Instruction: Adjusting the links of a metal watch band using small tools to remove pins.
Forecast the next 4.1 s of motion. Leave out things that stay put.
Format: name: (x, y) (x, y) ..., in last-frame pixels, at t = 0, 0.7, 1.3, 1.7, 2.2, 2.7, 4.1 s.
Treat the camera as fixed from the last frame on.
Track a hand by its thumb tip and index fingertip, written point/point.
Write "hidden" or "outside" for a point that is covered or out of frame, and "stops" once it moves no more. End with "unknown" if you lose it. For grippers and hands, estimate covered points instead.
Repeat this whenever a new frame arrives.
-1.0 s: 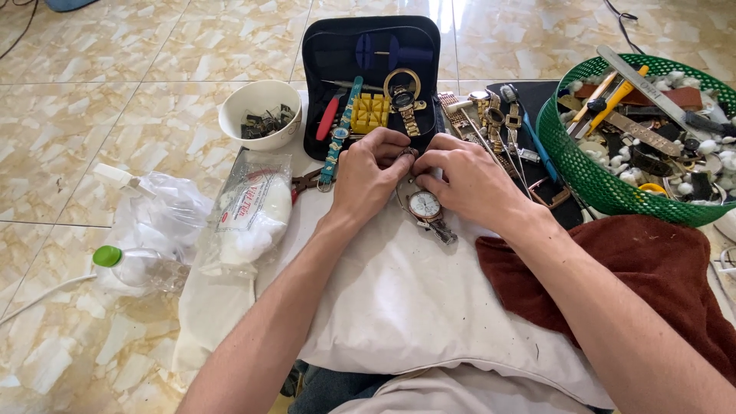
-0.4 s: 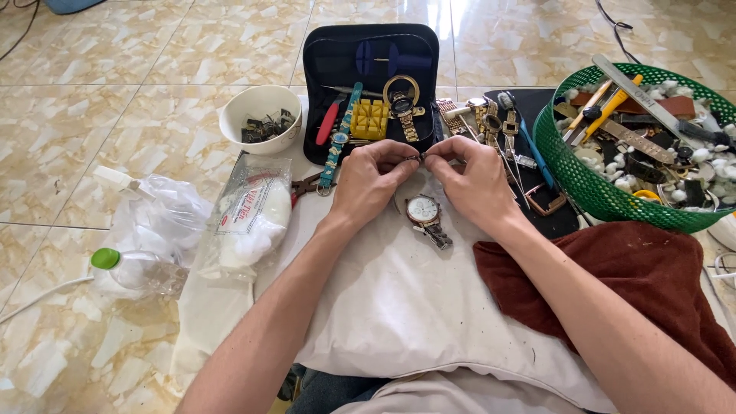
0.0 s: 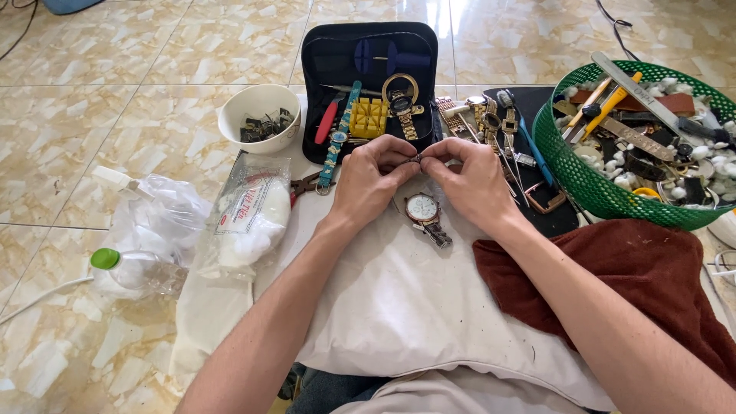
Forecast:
right hand: (429, 165)/(422, 157) (429, 169)/(422, 158) (435, 169)/(424, 157) (442, 156)/(429, 148) (438, 151)/(436, 134) (431, 158)/(431, 135) (430, 171)/(426, 150)

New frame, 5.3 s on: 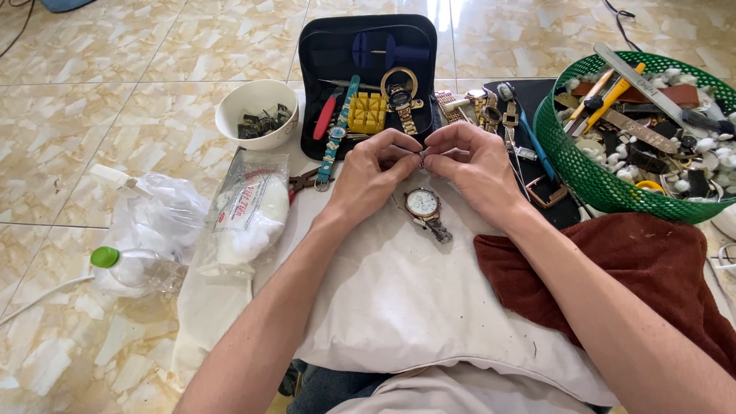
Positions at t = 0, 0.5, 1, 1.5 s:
left hand: (416, 164)/(422, 151) (418, 163)/(421, 150) (411, 147)/(409, 138) (413, 155)/(414, 144)

